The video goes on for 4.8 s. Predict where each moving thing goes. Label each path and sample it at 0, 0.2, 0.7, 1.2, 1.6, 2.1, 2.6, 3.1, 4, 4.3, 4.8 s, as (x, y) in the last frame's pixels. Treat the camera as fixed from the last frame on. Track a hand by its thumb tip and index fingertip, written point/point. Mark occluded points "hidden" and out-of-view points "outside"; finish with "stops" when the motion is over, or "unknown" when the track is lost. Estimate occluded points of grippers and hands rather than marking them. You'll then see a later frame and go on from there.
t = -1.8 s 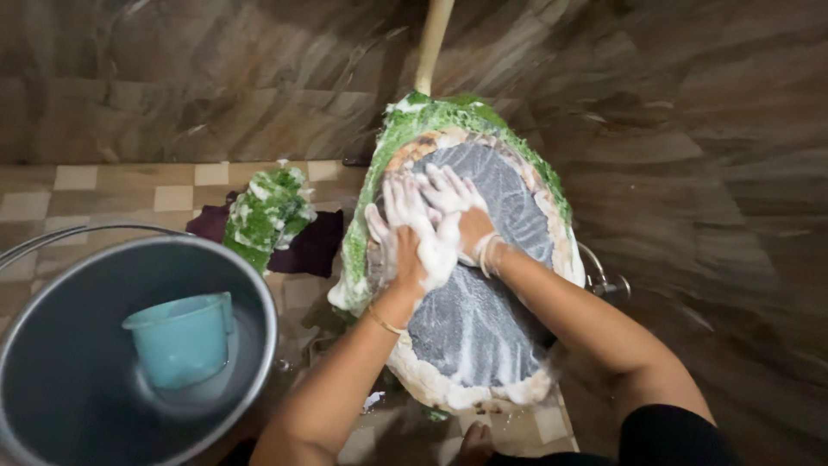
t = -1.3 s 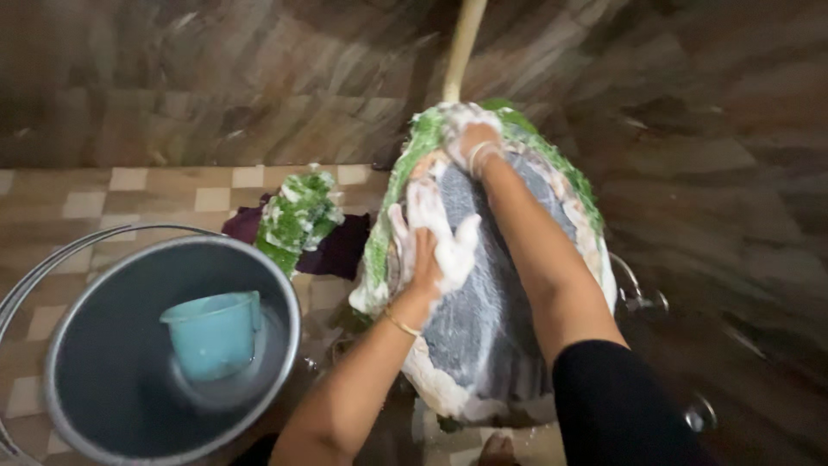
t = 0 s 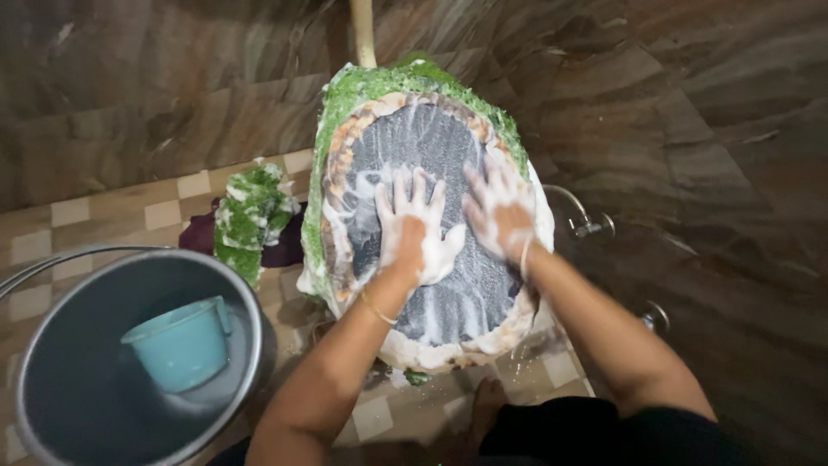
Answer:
left hand: (461, 229)/(438, 178) (458, 227)/(437, 180) (455, 220)/(440, 177) (440, 206)/(433, 175) (434, 208)/(426, 176) (434, 198)/(430, 169) (389, 208)/(388, 171) (418, 318)/(441, 287) (387, 151)/(391, 117) (506, 211)/(519, 180) (400, 111)/(368, 93)
right hand: (466, 206)/(469, 169) (471, 125)/(473, 105) (484, 274)/(478, 238) (462, 148)/(464, 123) (470, 267)/(467, 227) (457, 213)/(462, 180) (469, 232)/(464, 204) (465, 238)/(459, 211) (468, 238)/(461, 208) (468, 233)/(472, 214) (464, 238)/(463, 203)

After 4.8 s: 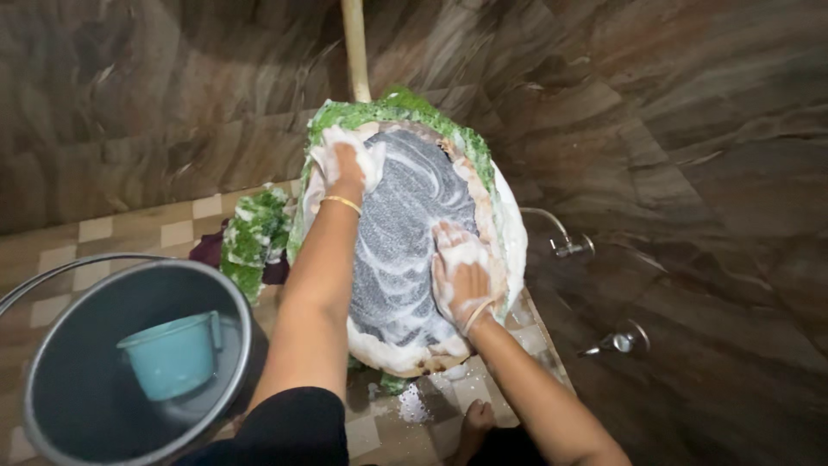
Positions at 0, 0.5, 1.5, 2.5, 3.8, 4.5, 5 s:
oval patterned mat with grey backing: (404, 249) (404, 249) (423, 249) (446, 245) (420, 208) (402, 209) (402, 209)
left hand: (386, 146)/(359, 131) (408, 128)/(393, 118) (367, 166)/(361, 165) (365, 239)/(399, 227) (379, 174)/(331, 124) (382, 212)/(362, 184) (385, 211)/(352, 181)
right hand: (437, 256)/(436, 225) (448, 271)/(451, 243) (473, 191)/(481, 175) (530, 242)/(521, 228) (495, 195)/(514, 173) (427, 208)/(430, 188) (413, 158)/(414, 135)

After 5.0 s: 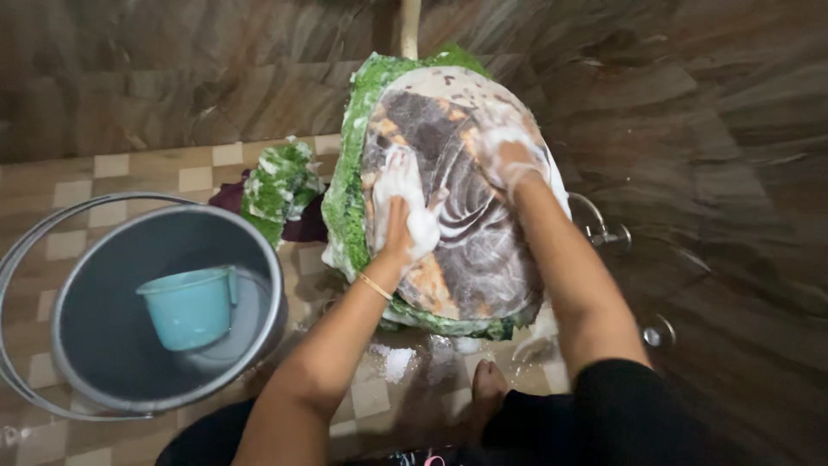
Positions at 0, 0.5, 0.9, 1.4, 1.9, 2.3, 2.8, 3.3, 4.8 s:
left hand: (446, 196)/(413, 157) (449, 192)/(395, 150) (445, 199)/(400, 156) (436, 200)/(408, 172) (437, 197)/(399, 159) (431, 201)/(398, 158) (409, 204)/(396, 162) (426, 212)/(424, 175) (481, 279)/(487, 233)
right hand: (473, 136)/(476, 111) (495, 194)/(489, 167) (409, 140)/(403, 125) (402, 130)/(413, 128) (435, 154)/(448, 155) (471, 217)/(483, 217) (473, 254)/(475, 242) (505, 222)/(507, 201) (469, 289)/(473, 265)

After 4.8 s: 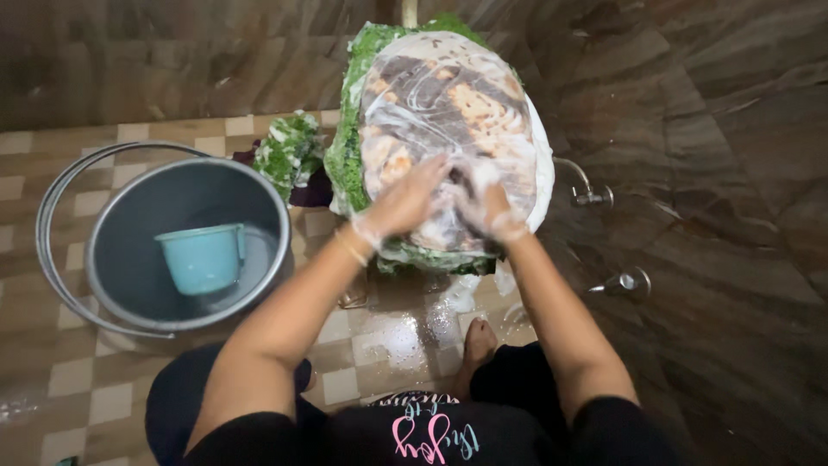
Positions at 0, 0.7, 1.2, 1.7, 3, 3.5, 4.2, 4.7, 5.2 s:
left hand: (451, 200)/(454, 158) (403, 142)/(406, 117) (398, 140)/(398, 110) (401, 184)/(404, 153) (414, 184)/(427, 166) (434, 160)/(445, 134) (394, 142)/(388, 110) (374, 147)/(347, 131) (383, 125)/(351, 133)
right hand: (443, 216)/(446, 195) (471, 153)/(470, 133) (482, 152)/(482, 149) (493, 184)/(480, 161) (491, 190)/(476, 170) (443, 210)/(424, 185) (403, 212)/(389, 194) (380, 193)/(382, 150) (479, 165)/(520, 149)

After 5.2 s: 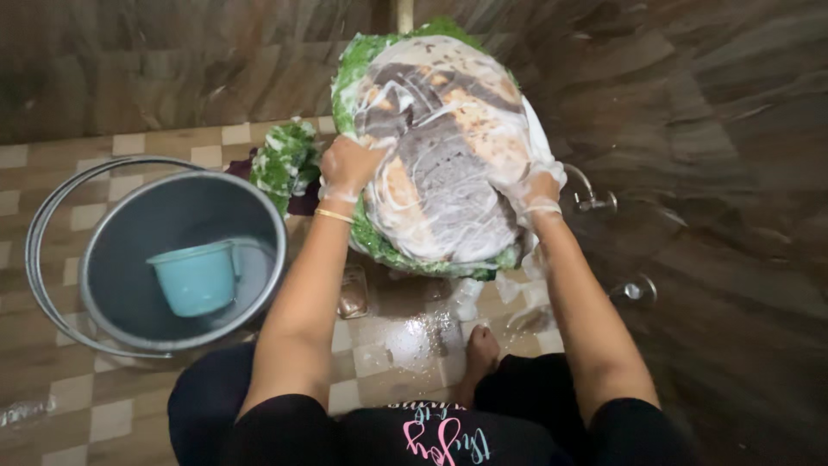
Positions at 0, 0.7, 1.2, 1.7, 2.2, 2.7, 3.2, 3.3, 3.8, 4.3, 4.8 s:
oval patterned mat with grey backing: (446, 149) (469, 160) (467, 150) stops
large green artificial grass mat: (431, 151) (450, 165) (438, 156) stops
left hand: (391, 142)/(357, 151) (404, 161)/(343, 140) (454, 116)/(454, 88) (449, 138)/(450, 125) (501, 149)/(491, 127) (518, 189)/(525, 176) (438, 141)/(445, 115) (432, 195)/(452, 174) (419, 106)/(426, 82) (469, 196)/(485, 170) (415, 190)/(427, 159)
right hand: (490, 180)/(533, 162) (530, 179)/(553, 163) (466, 201)/(506, 159) (485, 198)/(515, 165) (479, 194)/(511, 159) (509, 203)/(521, 174) (496, 193)/(503, 172) (499, 191)/(506, 171) (497, 193)/(501, 173) (500, 192)/(505, 170) (502, 189)/(492, 177)

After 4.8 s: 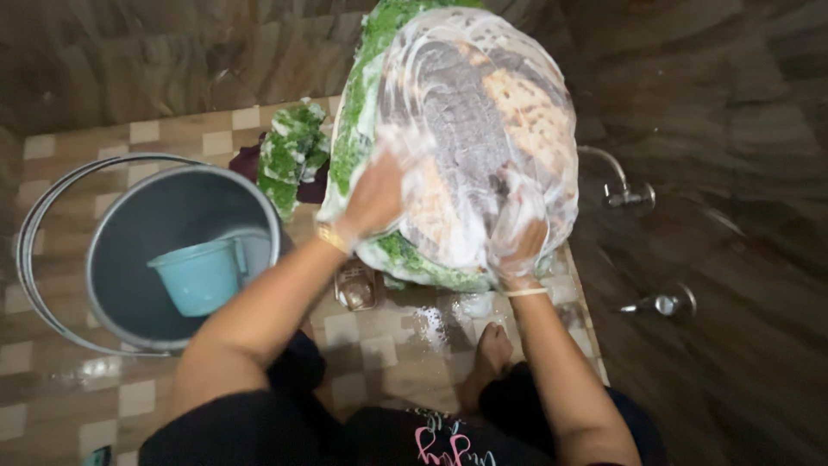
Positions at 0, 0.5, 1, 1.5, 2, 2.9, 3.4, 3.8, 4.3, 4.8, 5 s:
left hand: (416, 185)/(430, 151) (454, 99)/(458, 74) (487, 222)/(504, 189) (395, 155)/(390, 125) (419, 154)/(403, 122) (430, 150)/(423, 118) (436, 146)/(400, 105) (438, 137)/(393, 97) (440, 131)/(394, 97) (435, 136)/(393, 105) (441, 140)/(399, 106)
right hand: (514, 194)/(503, 175) (526, 193)/(532, 170) (533, 192)/(526, 167) (500, 186)/(512, 165) (477, 148)/(482, 133) (538, 155)/(532, 123) (447, 58)/(441, 23) (502, 129)/(491, 95) (470, 22)/outside (441, 171)/(423, 126) (429, 67)/(433, 26)

